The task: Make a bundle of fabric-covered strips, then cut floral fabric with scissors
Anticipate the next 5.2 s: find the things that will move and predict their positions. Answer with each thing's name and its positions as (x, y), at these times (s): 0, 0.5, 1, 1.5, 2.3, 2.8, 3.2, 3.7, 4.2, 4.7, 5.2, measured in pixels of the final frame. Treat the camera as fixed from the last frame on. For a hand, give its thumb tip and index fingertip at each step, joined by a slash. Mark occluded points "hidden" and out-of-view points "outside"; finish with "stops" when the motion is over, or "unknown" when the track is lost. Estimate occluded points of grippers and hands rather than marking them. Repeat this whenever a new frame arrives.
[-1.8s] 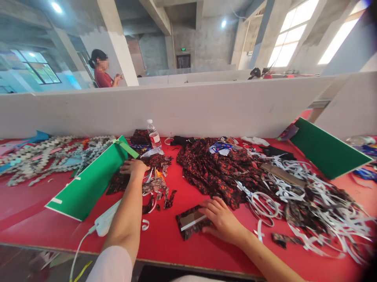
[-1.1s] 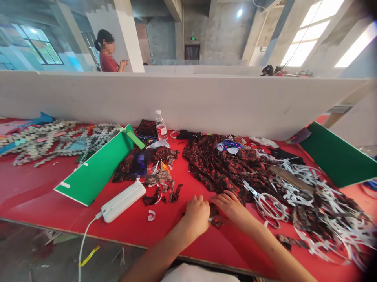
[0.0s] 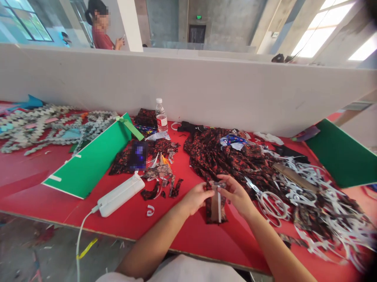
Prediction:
folded floral fabric piece with brown strip: (216, 204) (216, 196) (213, 187) (210, 183) (209, 183) (209, 183) (209, 182) (210, 184) (211, 190) (216, 196) (213, 188)
white tape backing strip: (219, 207) (220, 196) (220, 193) (214, 171) (214, 180) (214, 186) (217, 187) (215, 187) (219, 194) (223, 199) (218, 192)
left hand: (217, 192)/(217, 187) (214, 187)/(214, 184) (215, 189)/(218, 180) (210, 182)/(212, 174) (211, 187)/(212, 176) (211, 187)/(213, 177) (212, 187)/(214, 178) (212, 189)/(213, 177) (212, 187)/(215, 181) (215, 188)/(217, 182) (214, 193)/(217, 184)
right hand: (219, 188)/(218, 177) (226, 178)/(224, 175) (219, 180)/(221, 181) (215, 177)/(217, 176) (216, 178)/(217, 175) (216, 179)/(215, 174) (217, 179)/(218, 176) (218, 180)/(218, 178) (218, 183)/(215, 179) (221, 186)/(217, 184) (219, 185)/(221, 184)

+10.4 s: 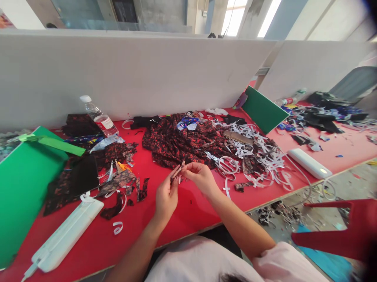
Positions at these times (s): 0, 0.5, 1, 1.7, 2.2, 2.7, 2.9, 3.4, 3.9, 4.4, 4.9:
folded floral fabric piece with brown strip: (176, 173) (177, 176) (179, 176) (166, 171) (179, 187) (181, 199) stops
white tape backing strip: (180, 177) (182, 178) (184, 179) (198, 183) hidden hidden hidden hidden hidden hidden hidden
left hand: (177, 179)/(180, 167) (175, 185)/(181, 169) (179, 178)/(182, 168) (159, 163)/(156, 165) (182, 173)/(183, 165) (191, 189)/(196, 169) (192, 186)/(198, 168) (164, 190)/(167, 192) (159, 197)/(169, 191) (164, 209)/(169, 205) (164, 210)/(171, 206)
right hand: (183, 173)/(183, 173) (186, 174)/(186, 175) (187, 176)/(188, 177) (214, 188)/(215, 190) (294, 188)/(287, 179) (209, 174)/(203, 171) (243, 166)/(236, 167) (216, 180)/(212, 182) (181, 207)/(184, 209) (179, 207)/(181, 207) (173, 208)/(176, 209)

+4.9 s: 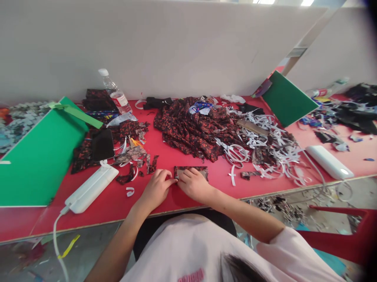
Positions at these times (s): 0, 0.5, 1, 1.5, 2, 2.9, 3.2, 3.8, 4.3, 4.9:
left hand: (171, 183)/(177, 181) (177, 186)/(177, 183) (177, 183)/(177, 185) (169, 183)/(178, 181) (172, 183)/(176, 181) (177, 181)/(177, 181) (177, 180)/(177, 181) (178, 179)/(177, 181) (177, 176)/(177, 180) (176, 176)/(177, 177)
right hand: (179, 183)/(182, 184) (182, 183)/(184, 183) (181, 182)/(182, 179) (180, 181)/(180, 182) (178, 180)/(179, 180) (183, 183)/(184, 177) (200, 188)/(201, 178) (201, 175)/(202, 176) (201, 173)/(201, 173) (201, 172)/(201, 174)

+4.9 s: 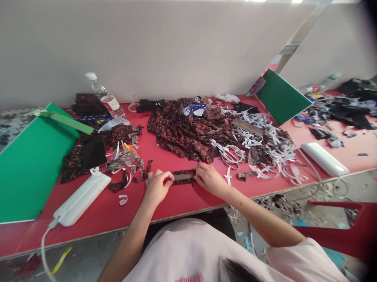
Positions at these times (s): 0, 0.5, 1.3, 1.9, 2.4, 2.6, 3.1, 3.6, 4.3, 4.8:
folded floral fabric piece with brown strip: (184, 177) (183, 177) (185, 177) (196, 176) (195, 176) (196, 175) (193, 174) (189, 183) (187, 189) (187, 189)
white adhesive tape strip: hidden hidden hidden hidden hidden hidden hidden (229, 156) (235, 158) (243, 160)
left hand: (170, 180)/(172, 182) (170, 182)/(174, 182) (169, 182)/(172, 181) (191, 180)/(192, 170) (195, 183)/(196, 173) (195, 182)/(193, 173) (196, 178)/(192, 169) (194, 176)/(185, 167) (210, 174)/(207, 160) (239, 230)/(248, 214)
right hand: (196, 176)/(197, 177) (197, 176)/(194, 174) (195, 197)/(191, 178) (202, 179)/(200, 167) (199, 176)/(198, 176) (202, 172)/(200, 172) (236, 155)/(233, 154) (229, 159)/(229, 160) (246, 162)/(244, 164) (254, 168)/(250, 170)

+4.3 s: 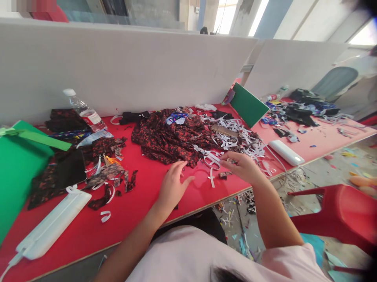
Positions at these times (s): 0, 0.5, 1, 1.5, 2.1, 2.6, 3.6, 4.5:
folded floral fabric piece with brown strip: (176, 204) (176, 204) (176, 204) (176, 204) (176, 204) (176, 204) (170, 194) (176, 187)
white adhesive tape strip: (212, 159) (217, 160) (197, 171) (178, 167) (173, 174) (173, 175) (174, 175) (179, 167)
left hand: (192, 176)/(188, 163) (220, 224)/(227, 207) (189, 172)/(189, 173) (169, 167)/(169, 171) (165, 173)/(165, 176) (165, 174)/(165, 176) unknown
right hand: (221, 161)/(220, 163) (226, 165)/(224, 168) (208, 175)/(205, 178) (186, 166)/(186, 166) (181, 171)/(181, 173) (180, 172)/(181, 174) (182, 173)/(182, 175) (180, 168)/(182, 170)

